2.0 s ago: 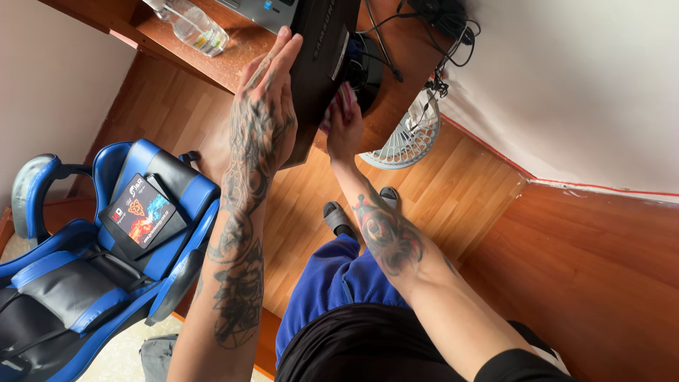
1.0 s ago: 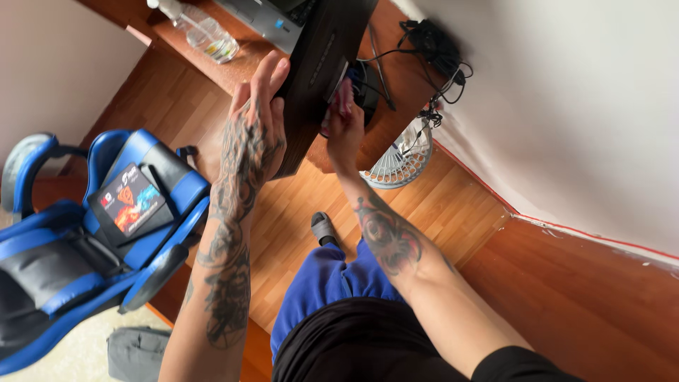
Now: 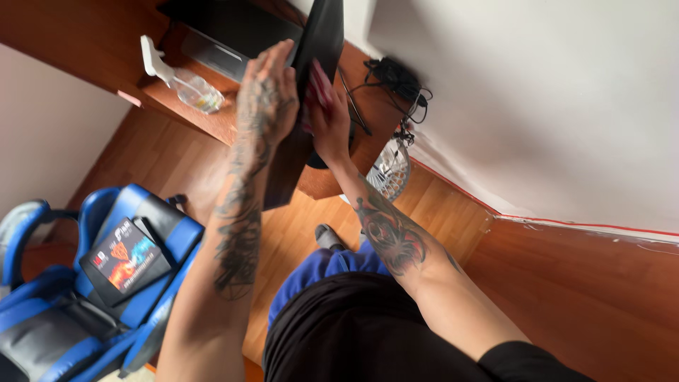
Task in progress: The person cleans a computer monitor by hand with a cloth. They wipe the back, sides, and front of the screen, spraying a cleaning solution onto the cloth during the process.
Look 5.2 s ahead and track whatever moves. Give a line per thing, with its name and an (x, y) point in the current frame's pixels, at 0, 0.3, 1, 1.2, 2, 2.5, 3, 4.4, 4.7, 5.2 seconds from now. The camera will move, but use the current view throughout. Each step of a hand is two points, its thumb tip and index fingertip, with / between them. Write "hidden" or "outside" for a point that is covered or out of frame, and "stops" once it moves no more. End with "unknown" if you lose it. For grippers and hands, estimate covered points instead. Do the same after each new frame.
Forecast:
pink and white striped cloth: (318, 87) (322, 66) (321, 56) (335, 61) (322, 10) outside (349, 28) (378, 89) (368, 97) (362, 108)
black Samsung monitor: (306, 95) (311, 71) (304, 58) (307, 64) (308, 57) (309, 56) (312, 57) (307, 89) stops
left hand: (290, 68)/(291, 44) (297, 71)/(295, 32) (289, 43)/(288, 11) (289, 49)/(288, 15) (288, 49)/(291, 16) (289, 48)/(294, 13) (292, 53)/(297, 18) (341, 117)/(336, 113) (340, 121)/(342, 121) (341, 100)/(345, 106)
right hand: (317, 101)/(320, 82) (316, 83)/(321, 58) (324, 65)/(321, 39) (332, 61)/(328, 41) (324, 15)/outside outside (346, 14)/(346, 9) (378, 59)/(368, 72) (356, 79)/(351, 80) (340, 89)/(342, 94)

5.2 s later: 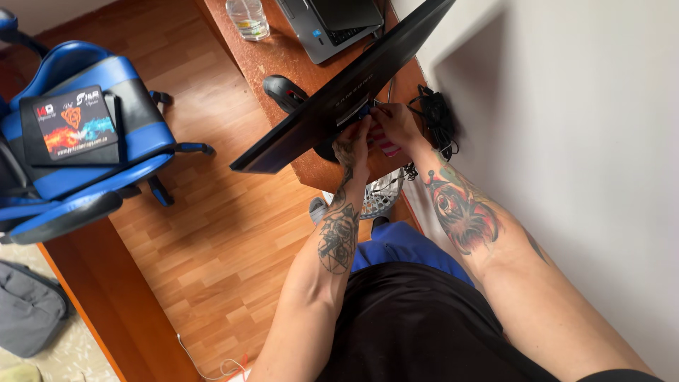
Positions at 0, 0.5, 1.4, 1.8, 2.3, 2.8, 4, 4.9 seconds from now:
black video cable with blue plug: (366, 109) (365, 119) stops
left hand: (368, 118)/(367, 124) (359, 119)/(355, 124) (359, 124)/(358, 128) (358, 125)/(357, 129) (353, 125)/(356, 126) (352, 127)/(360, 131) (356, 125)/(356, 130) (354, 132)/(360, 137)
right hand: (374, 108)/(372, 113) (371, 114)/(371, 111) (372, 118)/(370, 119) (372, 120)/(370, 123) (375, 113)/(371, 125) (370, 120)/(372, 119) (372, 120)/(370, 123) (367, 118)/(368, 127)

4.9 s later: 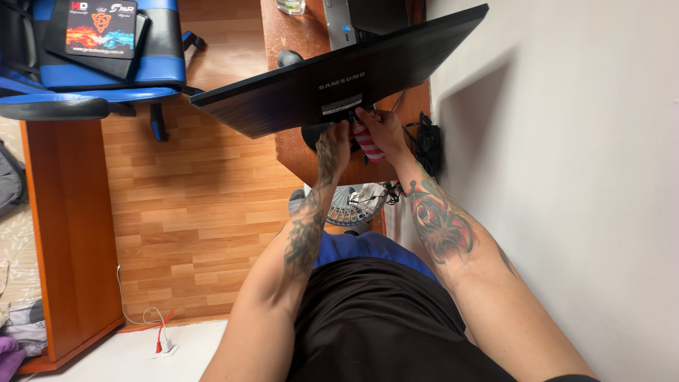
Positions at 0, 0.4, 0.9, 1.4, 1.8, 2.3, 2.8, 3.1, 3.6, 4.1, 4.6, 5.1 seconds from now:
pink and white striped cloth: (366, 139) (364, 140) (368, 146) (361, 145) (365, 148) (367, 162) (364, 187) (362, 202) (358, 227) (339, 219) (268, 184) (250, 170)
black Samsung monitor: (342, 82) (344, 80) (345, 81) (343, 81) (343, 82) (341, 79) (316, 77) stops
black video cable with blue plug: (354, 112) (356, 111) (357, 112) (355, 110) (356, 113) (360, 125) (347, 186) (337, 201) hidden hidden hidden hidden
left hand: (345, 119)/(350, 128) (359, 59)/(364, 26) (363, 59)/(369, 35) (361, 57)/(366, 32) (362, 59)/(366, 34) (363, 61)/(368, 29) (342, 170)/(347, 162) (325, 201)/(330, 194) (342, 211)/(346, 204) (330, 214)/(331, 205) (258, 177)/(258, 168) (241, 158)/(254, 156)
right hand: (360, 110)/(361, 121) (356, 117)/(357, 125) (358, 116)/(353, 123) (353, 117)/(355, 126) (354, 120)/(356, 127) (357, 138)/(358, 138) (352, 192)/(353, 188) (343, 213)/(344, 200) (376, 207)/(367, 200) (343, 221)/(343, 203) (267, 193)/(283, 172) (240, 176)/(256, 164)

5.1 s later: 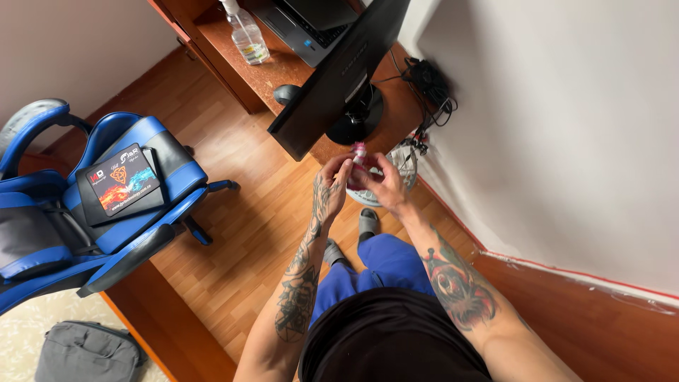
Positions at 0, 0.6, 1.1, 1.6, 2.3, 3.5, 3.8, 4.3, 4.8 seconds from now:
pink and white striped cloth: (360, 167) (372, 129) (364, 98) (362, 101) (380, 87) (372, 88) (380, 48) (379, 64) (360, 96)
black Samsung monitor: (345, 72) (345, 72) (363, 75) (352, 89) (361, 89) (350, 89) (346, 81) (351, 78) (340, 87)
left hand: (350, 160)/(355, 155) (354, 114)/(362, 95) (368, 68)/(391, 39) (359, 63)/(381, 42) (343, 70)/(364, 49) (356, 54)/(380, 32) (348, 62)/(371, 40) (328, 78)/(351, 56) (298, 94)/(320, 72)
right hand: (357, 176)/(359, 161) (378, 130)/(379, 121) (359, 111)/(366, 103) (355, 109)/(361, 104) (376, 92)/(376, 91) (367, 97)/(384, 78) (356, 76)/(374, 57) (375, 72)/(392, 55) (360, 98)/(370, 84)

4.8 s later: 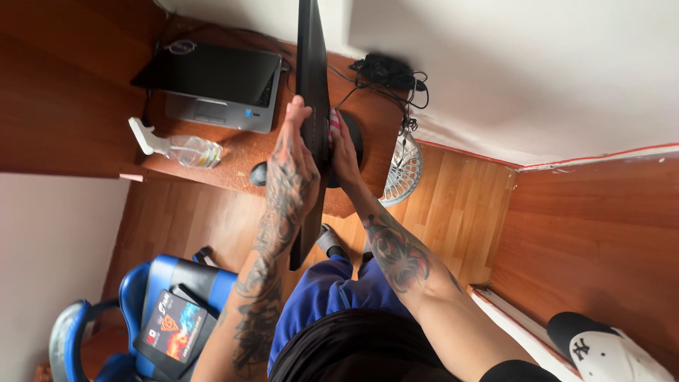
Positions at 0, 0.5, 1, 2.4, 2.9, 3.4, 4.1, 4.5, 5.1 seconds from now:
pink and white striped cloth: (334, 125) (308, 100) (324, 75) (329, 68) (344, 65) (319, 11) outside (335, 13) (341, 86)
black Samsung monitor: (313, 133) (310, 136) (305, 125) (302, 138) (303, 140) (304, 141) (305, 149) (307, 144) (309, 143)
left hand: (289, 178)/(295, 147) (287, 173)/(296, 142) (293, 130)/(300, 92) (308, 46)/(299, 9) (307, 52)/(300, 15) (313, 47)/(305, 11) (310, 56)/(306, 14) (311, 55)/(304, 15) (306, 60)/(300, 21)
right hand: (336, 128)/(335, 108) (311, 120)/(313, 86) (324, 85)/(327, 60) (330, 73)/(331, 60) (344, 84)/(346, 60) (329, 57)/(331, 22) (332, 13)/outside (342, 16)/(333, 7) (341, 82)/(333, 86)

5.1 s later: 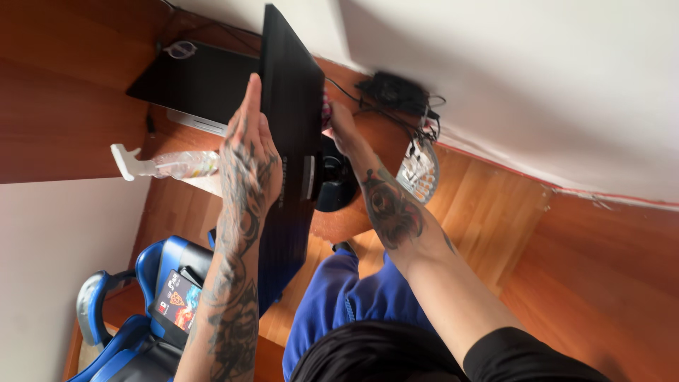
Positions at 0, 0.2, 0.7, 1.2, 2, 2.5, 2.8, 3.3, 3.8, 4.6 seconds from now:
pink and white striped cloth: (326, 110) (323, 139) (326, 128) (300, 42) (250, 54) (237, 125) (234, 237) (226, 301) (279, 298) (326, 276)
black Samsung monitor: (291, 170) (289, 169) (289, 169) (292, 165) (280, 148) (280, 155) stops
left hand: (258, 115)/(250, 77) (256, 112)/(249, 76) (256, 115)/(248, 78) (259, 122)/(252, 85) (247, 122)/(220, 95) (194, 280)/(192, 228) (190, 295)/(193, 232) (166, 314)/(184, 264) (275, 299)/(276, 288) (322, 298)/(315, 297)
right hand: (327, 106)/(317, 110) (324, 127)/(322, 138) (325, 109)/(329, 121) (304, 45)/(290, 38) (260, 85)/(239, 71) (250, 147)/(226, 138) (249, 263)/(231, 256) (240, 318)/(220, 314) (281, 303)/(275, 282) (341, 266)/(328, 254)

